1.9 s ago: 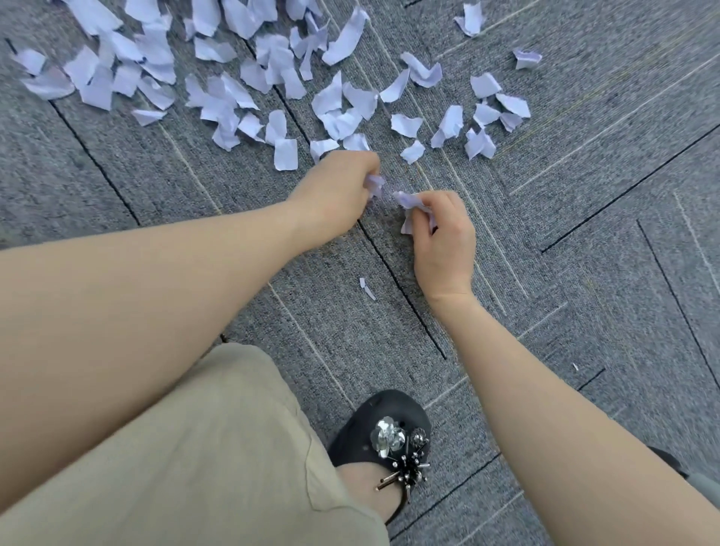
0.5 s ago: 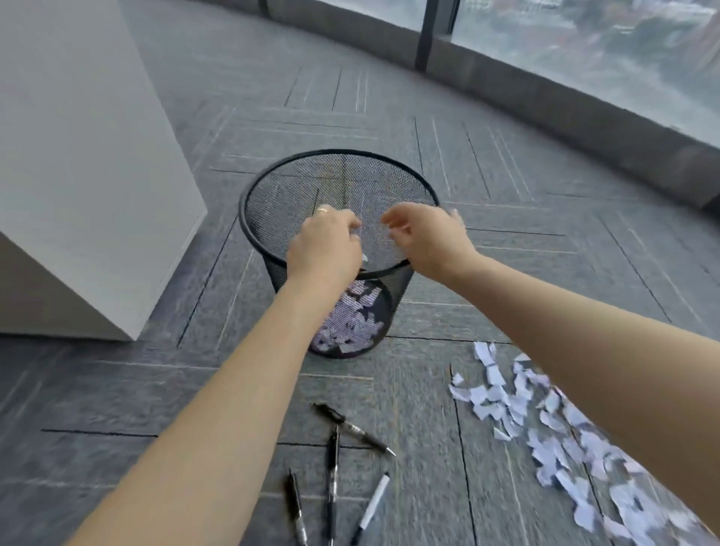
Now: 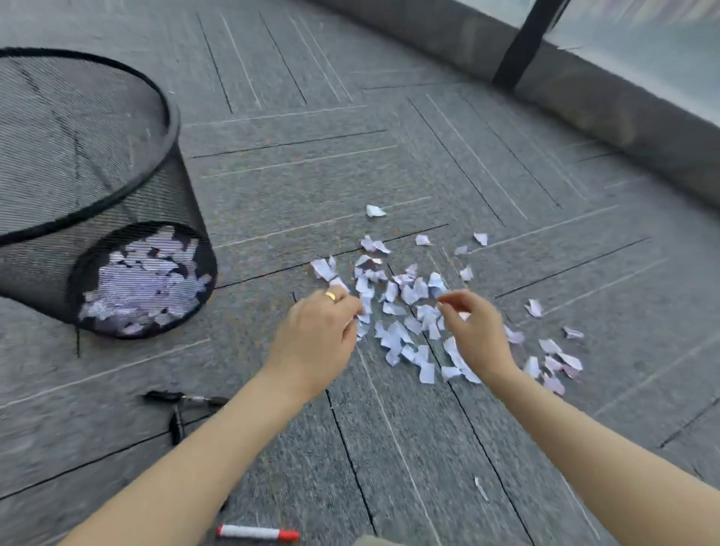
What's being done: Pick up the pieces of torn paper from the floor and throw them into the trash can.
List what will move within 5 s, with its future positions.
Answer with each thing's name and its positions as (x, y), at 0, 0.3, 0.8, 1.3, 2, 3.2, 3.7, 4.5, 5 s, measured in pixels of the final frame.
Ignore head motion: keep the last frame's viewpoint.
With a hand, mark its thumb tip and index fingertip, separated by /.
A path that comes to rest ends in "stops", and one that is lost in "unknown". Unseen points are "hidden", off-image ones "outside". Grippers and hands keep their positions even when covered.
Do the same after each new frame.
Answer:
bunch of torn paper scraps: (551, 365) (551, 365) (551, 365) (531, 363) (418, 343) hidden hidden hidden hidden
bunch of torn paper scraps: (460, 358) (460, 358) (460, 358) (503, 364) (398, 263) hidden hidden hidden hidden
left hand: (352, 315)/(362, 311) (409, 382)/(412, 367) (488, 383)/(481, 335) (513, 366)/(515, 347) (413, 276)/(409, 281) (283, 148)/(296, 154) (397, 368)/(391, 371) (416, 424)/(419, 428) (414, 424)/(420, 429)
right hand: (440, 304)/(434, 302) (519, 373)/(524, 361) (527, 371)/(560, 341) (526, 356)/(528, 359) (415, 305)/(431, 335) (363, 130)/(346, 150) (480, 467)/(491, 459) (484, 464)/(481, 473) (491, 480)/(489, 488)

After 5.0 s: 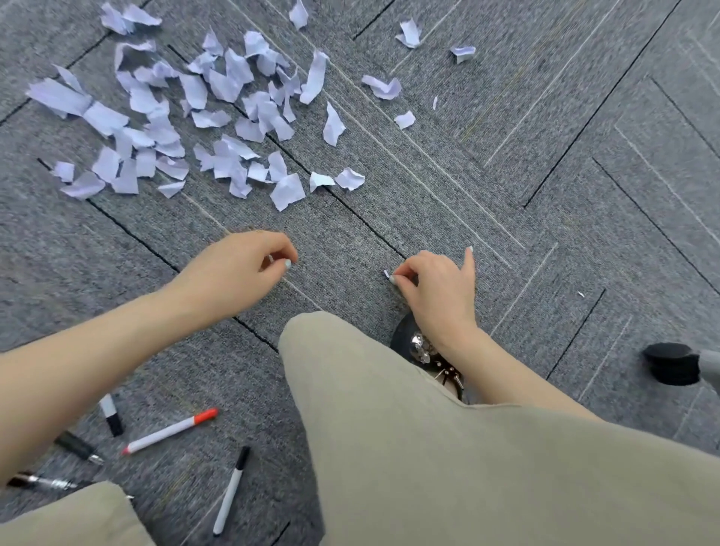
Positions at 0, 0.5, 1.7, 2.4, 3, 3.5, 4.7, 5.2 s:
thin paper sliver: (389, 276) (403, 222) hidden hidden hidden hidden hidden hidden
small bunch of paper scraps: (382, 87) (382, 87) (382, 87) (380, 86) (401, 31) (401, 34) (432, 104) (439, 58)
small bunch of paper scraps: (287, 191) (287, 191) hidden hidden hidden hidden (335, 145) (341, 154)
left hand: (286, 256)/(298, 258) (302, 227)/(308, 218) (312, 176)/(312, 163) (306, 174)/(321, 169) (308, 173)/(322, 169) (317, 170)/(324, 168) (334, 144)/(330, 131) (327, 147)/(333, 137)
right hand: (397, 267)/(398, 275) (404, 212)/(398, 215) (404, 123)/(404, 124) (379, 86)/(377, 88) (407, 27)/(401, 25) (416, 31)/(404, 33) (430, 101)/(428, 103) (439, 53)/(437, 59)

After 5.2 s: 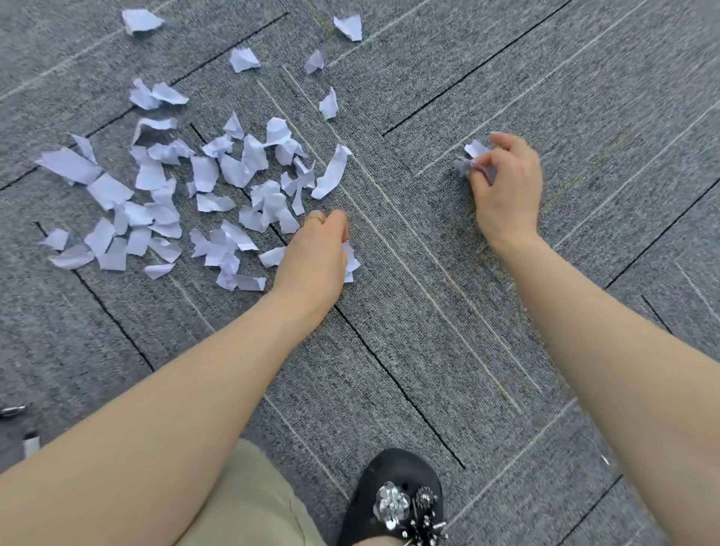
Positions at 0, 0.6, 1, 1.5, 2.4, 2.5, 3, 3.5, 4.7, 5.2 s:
small bunch of paper scraps: (475, 164) (467, 168) outside hidden hidden hidden hidden hidden hidden hidden
small bunch of paper scraps: (347, 254) (258, 226) hidden hidden hidden hidden hidden hidden hidden hidden
bunch of torn paper scraps: (225, 257) (225, 257) (225, 257) (225, 257) (225, 257) (225, 257) (225, 257) (237, 247) (234, 245) (219, 259)
bunch of torn paper scraps: hidden (325, 269) (325, 269) (325, 269) (325, 269) (325, 269) (325, 269) (321, 277) (298, 283) (255, 268)
left hand: (331, 247)/(340, 237) (257, 219)/(266, 230) unknown
right hand: (475, 161)/(473, 164) (464, 162)/(455, 164) outside unknown

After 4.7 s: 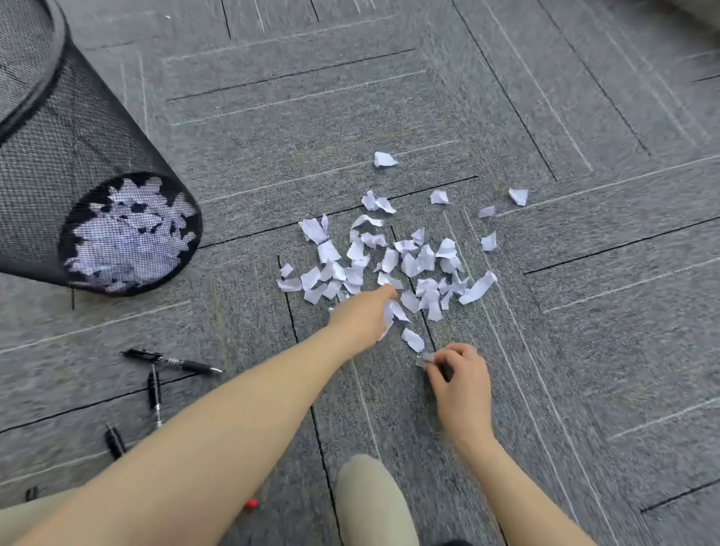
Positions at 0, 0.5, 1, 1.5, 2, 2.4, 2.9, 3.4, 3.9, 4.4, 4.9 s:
bunch of torn paper scraps: (390, 314) (381, 321) (311, 298) (316, 290) (337, 287) (340, 286) (260, 253) outside hidden hidden hidden
bunch of torn paper scraps: (426, 360) (401, 337) (409, 333) (348, 303) (341, 294) (350, 291) (334, 286) (108, 76) hidden hidden hidden
left hand: (376, 312)/(394, 292) (369, 307)/(369, 312) (309, 285)/(301, 289) (312, 287)/(309, 276) (331, 313)/(332, 278) (321, 268)/(336, 265) (255, 248)/(259, 253) outside outside (247, 247)/(275, 251) (294, 264)/(292, 264)
right hand: (425, 362)/(429, 367) (414, 335)/(408, 344) (415, 334)/(412, 338) (338, 308)/(343, 312) (336, 292)/(339, 289) (347, 291)/(341, 294) (337, 286)/(339, 294) (103, 82)/(125, 94) outside (339, 266)/(353, 259) (333, 307)/(340, 306)

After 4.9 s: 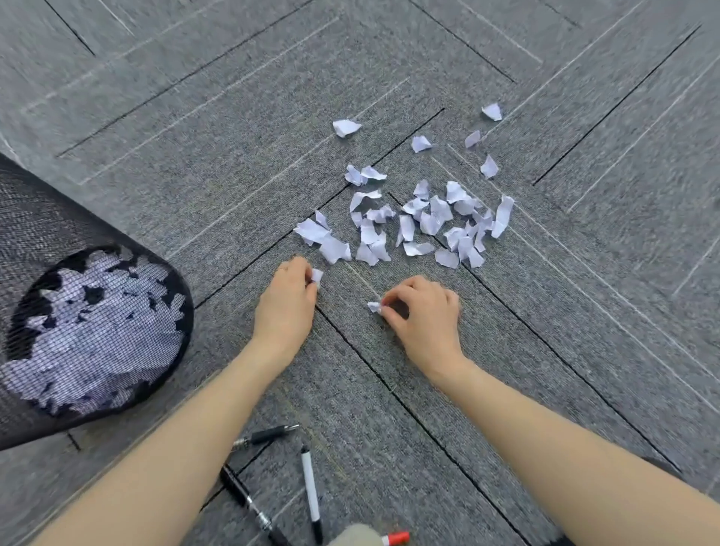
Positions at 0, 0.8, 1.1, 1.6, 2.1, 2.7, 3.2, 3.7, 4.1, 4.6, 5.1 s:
bunch of torn paper scraps: (323, 240) (345, 233) (347, 237) (328, 240) (319, 238) (350, 253) (374, 248) (408, 262) (377, 238) hidden outside
bunch of torn paper scraps: (375, 306) (363, 238) (365, 240) (375, 236) (416, 245) (409, 244) (451, 257) (440, 248) (448, 226) outside hidden
left hand: (314, 276)/(311, 277) (347, 240)/(349, 229) (343, 237)/(347, 238) (336, 229)/(331, 216) (315, 211)/(307, 205) (353, 249)/(340, 235) (379, 224)/(378, 234) (410, 252)/(410, 260) (384, 231)/(380, 228) unknown
right hand: (378, 301)/(382, 296) (371, 245)/(361, 247) (376, 243)/(367, 217) (384, 240)/(374, 242) (426, 245)/(419, 240) (424, 235)/(420, 244) (464, 255)/(461, 256) (451, 253)/(446, 256) (457, 239)/(451, 239) outside outside

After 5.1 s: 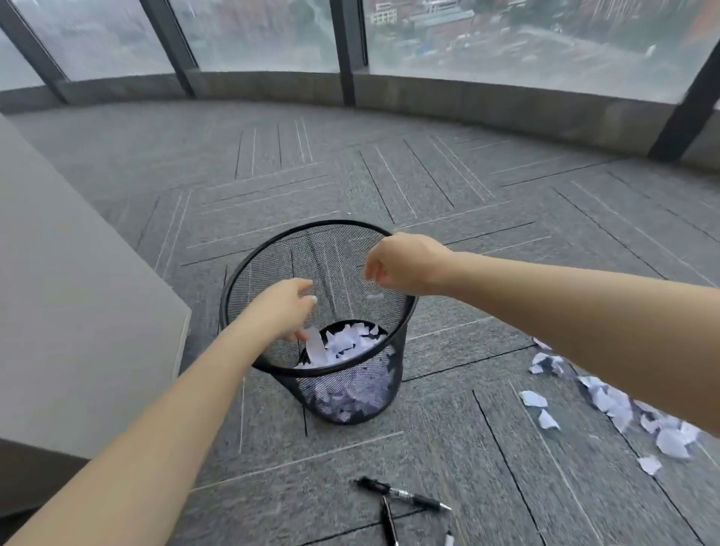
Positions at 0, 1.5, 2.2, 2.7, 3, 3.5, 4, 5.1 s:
bunch of torn paper scraps: (533, 399) (540, 415) (594, 446) (626, 405) (625, 406) (609, 391) (597, 430) (595, 397)
bunch of torn paper scraps: (649, 464) (648, 464) (685, 437) (690, 431) (699, 435) (665, 403) (683, 419) (643, 410)
left hand: (314, 295)/(314, 286) (545, 409)/(543, 406) (594, 437)/(597, 436) (621, 401)/(618, 397) (615, 411)/(612, 381) (607, 391)/(600, 393) (600, 425)/(594, 428) (602, 410)/(593, 408)
right hand: (377, 271)/(363, 275) (640, 460)/(645, 459) (666, 440)/(672, 444) (680, 439)/(681, 435) (685, 435)/(692, 411) (656, 407)/(654, 400) (670, 418)/(669, 415) (635, 414)/(650, 416)

